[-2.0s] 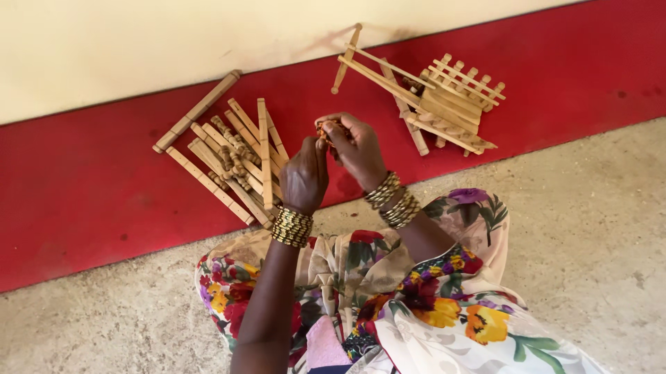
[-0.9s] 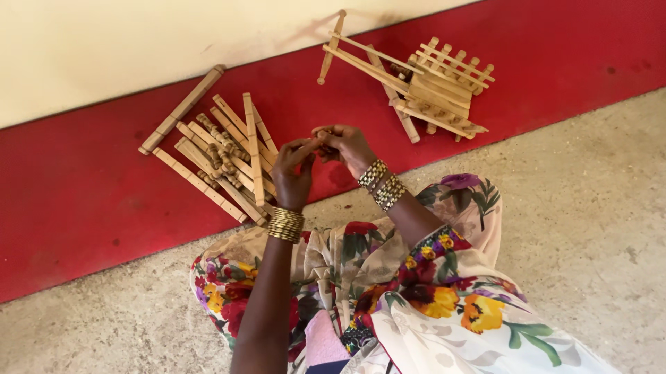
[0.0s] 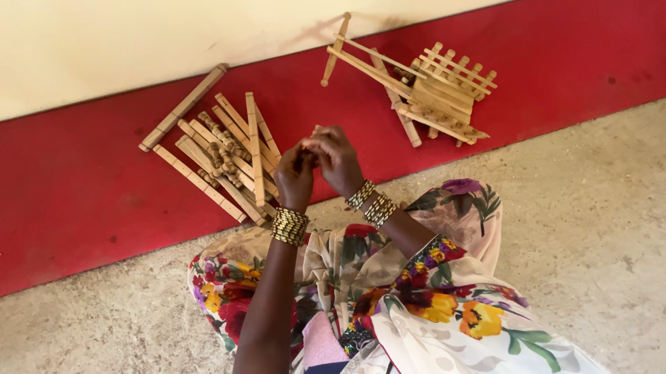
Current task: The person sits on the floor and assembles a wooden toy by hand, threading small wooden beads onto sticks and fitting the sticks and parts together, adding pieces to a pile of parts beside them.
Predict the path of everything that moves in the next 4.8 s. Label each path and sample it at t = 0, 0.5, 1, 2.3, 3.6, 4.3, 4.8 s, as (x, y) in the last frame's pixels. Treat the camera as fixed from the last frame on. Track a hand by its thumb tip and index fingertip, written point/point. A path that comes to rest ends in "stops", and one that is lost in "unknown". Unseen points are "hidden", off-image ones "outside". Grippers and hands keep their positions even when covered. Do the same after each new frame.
small turned wooden spindle: (311, 141) (311, 147) (310, 145) (309, 141) (294, 144) (312, 138) (296, 137)
left hand: (309, 150)/(306, 139) (297, 150)/(308, 149) (301, 151)/(314, 164) (311, 149)/(303, 137) (285, 143)/(288, 127) (314, 150)/(321, 148) (301, 147)/(306, 145)
right hand: (316, 134)/(310, 131) (324, 140)/(320, 137) (319, 134)/(315, 125) (315, 138)/(313, 131) (315, 154)/(312, 151) (324, 136)/(321, 127) (310, 142)/(302, 127)

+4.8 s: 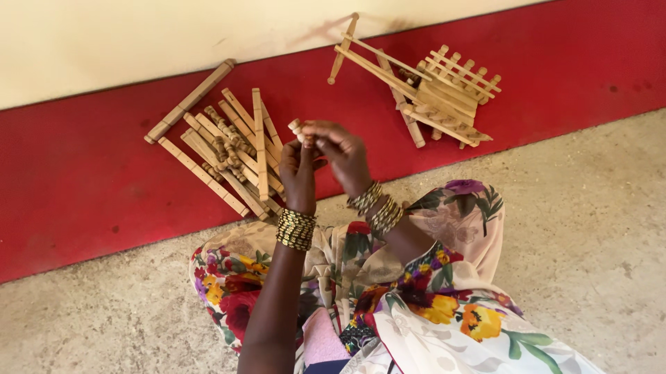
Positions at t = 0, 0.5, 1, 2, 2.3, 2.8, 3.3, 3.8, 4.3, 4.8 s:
small turned wooden spindle: (301, 134) (299, 134) (298, 132) (312, 132) (313, 139) (317, 133) (300, 140) (304, 136) (308, 137) (323, 151)
orange and black rag: (320, 135) (310, 131) (313, 141) (317, 124) (313, 127) (336, 120) (314, 140) (314, 135) (325, 134) (335, 144)
left hand: (306, 144)/(311, 142) (301, 143)/(312, 140) (298, 142)/(311, 141) (307, 147)/(314, 137) (308, 148)/(317, 138) (320, 148)/(310, 126) (282, 134)/(306, 146) (292, 136)/(312, 145) (305, 136)/(314, 155) (315, 160)/(317, 152)
right hand: (315, 139)/(308, 124) (325, 140)/(317, 137) (321, 142)/(315, 124) (319, 128)/(310, 121) (323, 126)/(318, 120) (336, 128)/(332, 119) (325, 136)/(320, 133) (320, 131)/(320, 127) (318, 144)/(315, 126) (326, 146)/(321, 144)

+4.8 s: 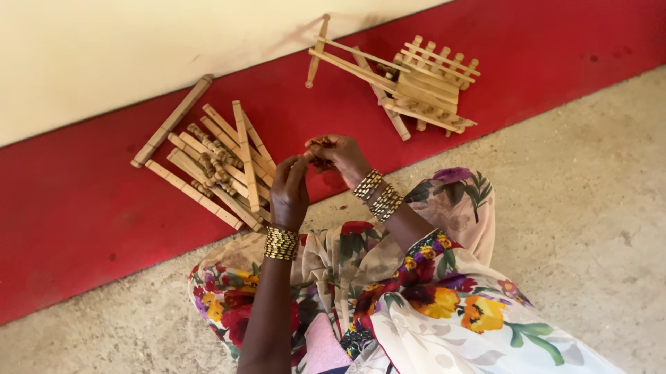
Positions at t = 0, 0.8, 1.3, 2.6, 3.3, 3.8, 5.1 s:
small turned wooden spindle: (307, 156) (235, 165) (213, 182) stops
orange and black rag: (322, 146) (258, 149) (344, 136) hidden hidden hidden hidden
flat grooved wooden stick: (383, 97) (383, 97) (383, 97) (296, 172) (287, 174) (292, 173) (291, 153)
left hand: (302, 165)/(304, 157) (241, 175)/(224, 168) (285, 172)/(286, 166) (288, 183)/(283, 180) (260, 152)/(265, 139) (270, 153)/(279, 138) (266, 115)/(271, 118)
right hand: (313, 149)/(307, 148) (245, 152)/(236, 136) (334, 136)/(330, 130) (313, 170)/(305, 166) (293, 158)/(278, 147) (302, 152)/(291, 156) (286, 157)/(296, 142)

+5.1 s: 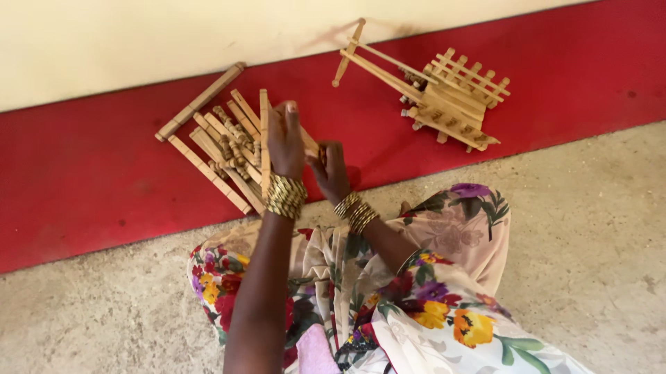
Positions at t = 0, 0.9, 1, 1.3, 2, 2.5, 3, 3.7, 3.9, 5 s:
orange and black rag: hidden hidden hidden (338, 131) (312, 150) (324, 149) (327, 153) (320, 137) (321, 143) (328, 172)
flat grooved wooden stick: (309, 143) (316, 154) (316, 152) (321, 163) (314, 155) (314, 159) (314, 161) (313, 159) (312, 159) (307, 160)
left hand: (290, 106)/(295, 110) (302, 110)/(312, 105) (304, 108)/(314, 102) (299, 111)/(311, 103) (292, 115)/(305, 106) (295, 116)/(307, 109) (286, 114)/(308, 116) (295, 119)/(315, 114) (297, 117)/(315, 111) (292, 127)/(300, 111)
right hand: (304, 149)/(315, 137) (321, 139)/(311, 142) (324, 135)/(311, 131) (333, 118)/(330, 108) (313, 153)/(311, 134) (319, 143)/(316, 134) (321, 146)/(322, 136) (314, 139)/(313, 123) (313, 141)/(310, 126) (321, 161)/(318, 153)

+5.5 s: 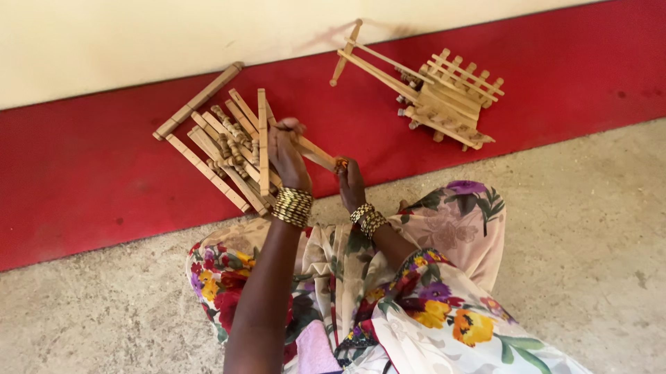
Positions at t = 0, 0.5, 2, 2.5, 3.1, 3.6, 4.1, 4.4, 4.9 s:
orange and black rag: (340, 165) (332, 156) hidden (335, 152) hidden hidden (320, 142) hidden hidden
left hand: (286, 127)/(295, 126) (301, 119)/(309, 105) (308, 118)/(325, 120) (307, 122)/(311, 113) (354, 142)/(355, 132) (343, 142)/(337, 132) (349, 150)/(353, 143) (312, 122)/(326, 111) (310, 118)/(323, 115)
right hand: (336, 153)/(332, 145) (336, 149)/(327, 150) (327, 141)/(319, 128) (335, 132)/(326, 147) (322, 120)/(314, 118) (338, 145)/(323, 130) (338, 132)/(324, 124) (332, 144)/(326, 137) (327, 158)/(326, 139)

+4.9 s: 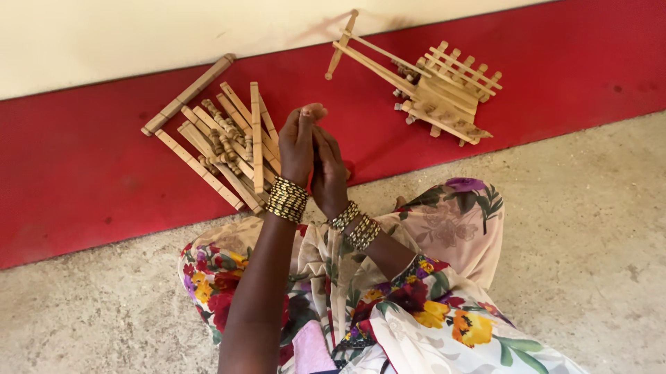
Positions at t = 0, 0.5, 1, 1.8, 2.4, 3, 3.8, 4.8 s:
flat grooved wooden stick: hidden (322, 149) (318, 154) (319, 157) (321, 154) (316, 153) (319, 156) (308, 150)
left hand: (305, 113)/(318, 110) (303, 107)/(318, 114) (292, 109)/(306, 113) (305, 112)/(317, 115) (293, 110)/(310, 114) (291, 113)/(294, 101) (304, 114)/(314, 105) (287, 124)/(294, 111)
right hand: (322, 154)/(321, 134) (323, 156)/(323, 138) (318, 164)/(325, 153) (310, 157)/(317, 138) (302, 157)/(312, 133) (318, 161)/(323, 139) (321, 160)/(320, 133) (312, 165)/(315, 141)

